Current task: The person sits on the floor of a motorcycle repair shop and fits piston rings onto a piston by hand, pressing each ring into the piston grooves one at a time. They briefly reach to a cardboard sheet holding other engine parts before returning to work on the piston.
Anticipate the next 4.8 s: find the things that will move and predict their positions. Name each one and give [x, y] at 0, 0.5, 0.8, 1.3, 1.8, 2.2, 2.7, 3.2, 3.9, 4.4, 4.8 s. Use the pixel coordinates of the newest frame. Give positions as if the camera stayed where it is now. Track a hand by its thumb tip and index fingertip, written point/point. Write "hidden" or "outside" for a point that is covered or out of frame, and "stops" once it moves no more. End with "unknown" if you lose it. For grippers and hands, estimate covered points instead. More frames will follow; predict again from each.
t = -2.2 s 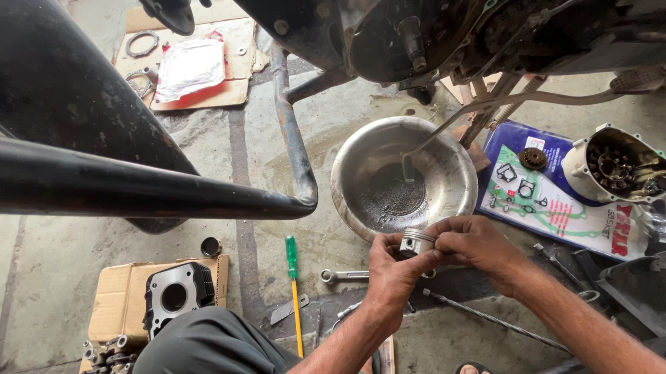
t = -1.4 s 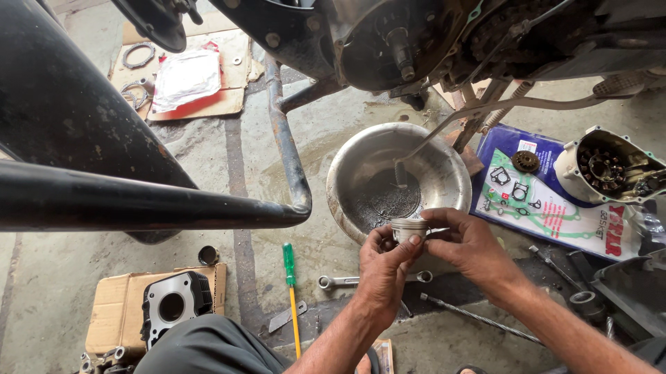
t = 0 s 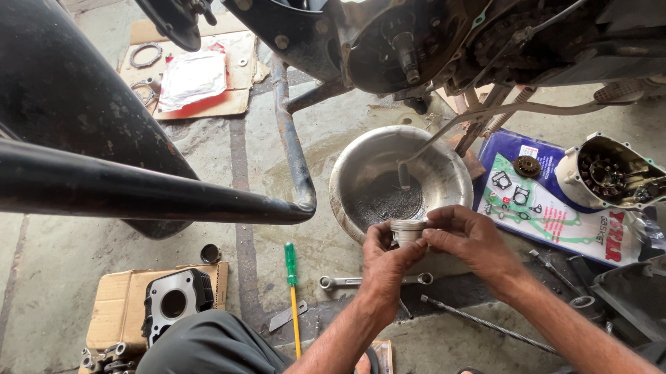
silver piston: [408, 233] [411, 235] [412, 238] [414, 236] [427, 231] [441, 241] [433, 243] [405, 224] [362, 213] [388, 223] [412, 226]
thin metal piston ring: hidden hidden hidden hidden [387, 346] hidden hidden hidden [414, 208] [411, 182] hidden
left hand: [422, 242]/[398, 223] [429, 250]/[402, 228] [432, 250]/[402, 230] [432, 252]/[403, 229] [437, 247]/[416, 220] [457, 264]/[432, 227] [448, 262]/[420, 223] [422, 244]/[397, 209] [381, 219]/[354, 208] [401, 231]/[373, 215] [408, 234]/[413, 219]
right hand: [428, 235]/[428, 222] [431, 241]/[424, 228] [431, 242]/[425, 230] [438, 240]/[427, 228] [527, 213]/[508, 192] outside [540, 312]/[531, 301] [333, 331]/[349, 326] [434, 207]/[438, 203] [428, 190]/[434, 180] [447, 223]/[432, 215]

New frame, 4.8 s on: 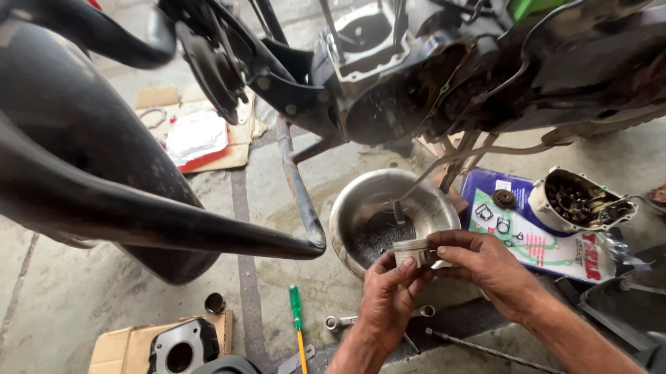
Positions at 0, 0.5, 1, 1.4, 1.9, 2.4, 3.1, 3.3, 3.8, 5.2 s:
left hand: [410, 260]/[412, 248] [432, 266]/[422, 249] [430, 265]/[419, 248] [421, 257]/[412, 237] [418, 251]/[412, 232] [410, 245]/[407, 231] [392, 233]/[410, 242] [400, 237]/[422, 252] [409, 243]/[406, 245] [377, 240]/[405, 251]
right hand: [441, 248]/[428, 243] [435, 258]/[433, 243] [440, 257]/[433, 240] [435, 257]/[431, 239] [430, 256]/[428, 242] [424, 261]/[430, 240] [425, 259]/[423, 246] [431, 263]/[432, 253] [427, 264]/[433, 254] [409, 276]/[423, 261]

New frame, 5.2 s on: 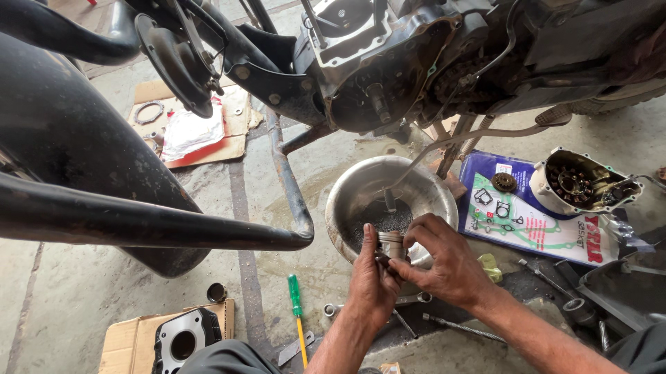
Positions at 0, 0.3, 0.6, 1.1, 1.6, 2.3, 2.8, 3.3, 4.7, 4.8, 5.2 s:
silver piston: [390, 246] [388, 250] [390, 251] [384, 248] [398, 260] [416, 244] [412, 249] [412, 245] [422, 243] stops
left hand: [363, 229]/[393, 239] [361, 235]/[398, 238] [362, 230]/[401, 240] [355, 231]/[397, 243] [372, 232]/[415, 257] [398, 244]/[398, 250] [393, 257]/[395, 256] [388, 239]/[389, 232] [422, 257]/[417, 248] [418, 256]/[416, 252] [408, 261]/[414, 255]
right hand: [394, 265]/[408, 249] [391, 272]/[407, 256] [389, 273]/[407, 254] [392, 271]/[403, 254] [412, 265]/[390, 233] [425, 260]/[403, 219] [420, 266]/[394, 226] [418, 260]/[404, 218] [430, 235]/[423, 220] stops

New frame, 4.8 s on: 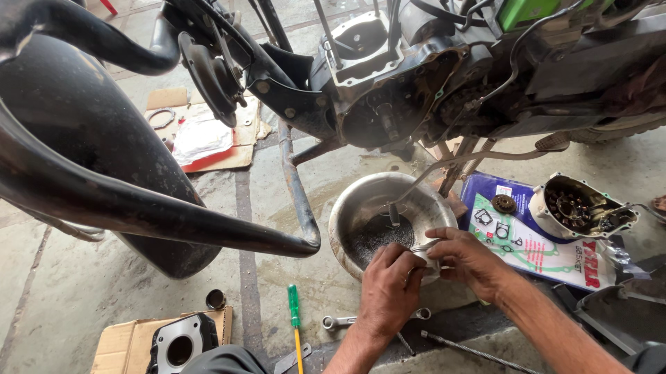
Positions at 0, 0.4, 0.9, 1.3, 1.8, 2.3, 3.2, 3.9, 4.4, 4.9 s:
silver piston: [425, 257] [424, 259] [425, 248] [452, 218] [451, 221] [422, 259] [391, 254] [395, 263] [395, 266] [404, 261]
left hand: [422, 268]/[420, 264] [412, 273]/[418, 267] [427, 282]/[433, 262] [398, 236]/[396, 234] [391, 207]/[389, 203] [413, 271]/[402, 260] [386, 258]/[390, 253] [402, 266]/[387, 263] [414, 274]/[378, 260] [409, 268]/[384, 251]
right hand: [431, 251]/[425, 236] [428, 250]/[425, 236] [436, 238]/[431, 233] [463, 215]/[471, 203] [467, 217]/[469, 202] [434, 259]/[426, 229] [418, 261]/[409, 246] [413, 257]/[406, 258] [412, 262]/[406, 257] [420, 264]/[406, 250]

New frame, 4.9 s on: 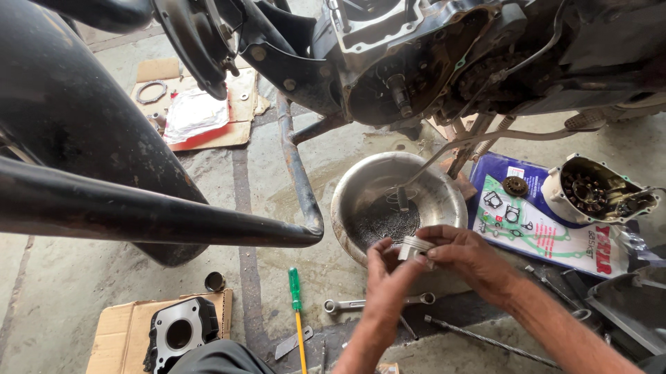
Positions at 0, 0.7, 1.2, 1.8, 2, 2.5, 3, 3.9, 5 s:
silver piston: [414, 250] [403, 254] [401, 258] [413, 255] [412, 256] [404, 257] stops
left hand: [422, 260]/[393, 240] [402, 255]/[379, 246] [420, 261]/[387, 252] [407, 256]/[411, 259] [400, 255]/[413, 260] [400, 253]/[408, 262] [412, 260]/[402, 256] [397, 258]/[402, 244] [393, 249]/[414, 251]
right hand: [432, 254]/[416, 238] [427, 253]/[412, 238] [418, 256]/[409, 247] [430, 250]/[415, 238] [428, 252]/[413, 240] [423, 249]/[412, 247] [424, 253]/[412, 252] [425, 266]/[414, 245] [423, 265]/[408, 251]

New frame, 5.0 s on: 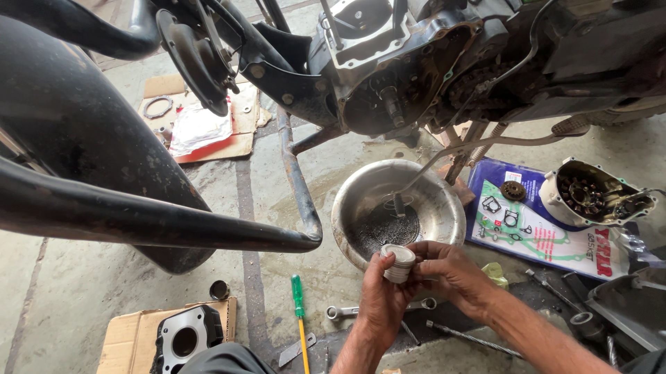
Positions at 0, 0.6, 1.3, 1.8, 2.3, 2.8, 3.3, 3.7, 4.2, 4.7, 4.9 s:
silver piston: [398, 263] [412, 277] [422, 284] [399, 271] [392, 263] [395, 264] [403, 268] [413, 279] [418, 279] [429, 299] [431, 302]
left hand: [388, 253]/[409, 255] [405, 286]/[418, 251] [414, 287]/[426, 256] [390, 269]/[406, 252] [382, 263]/[392, 244] [386, 263]/[396, 243] [398, 269]/[405, 248] [408, 281]/[414, 257] [413, 280]/[424, 258] [428, 302]/[420, 250] [429, 314]/[416, 247]
right hand: [418, 268]/[404, 255] [425, 272]/[421, 267] [428, 262]/[419, 261] [416, 273]/[418, 262] [410, 278]/[410, 273] [418, 275]/[413, 277] [426, 270]/[424, 270] [431, 271]/[433, 272] [437, 275]/[441, 273] [435, 286]/[429, 280] [435, 293]/[421, 286]

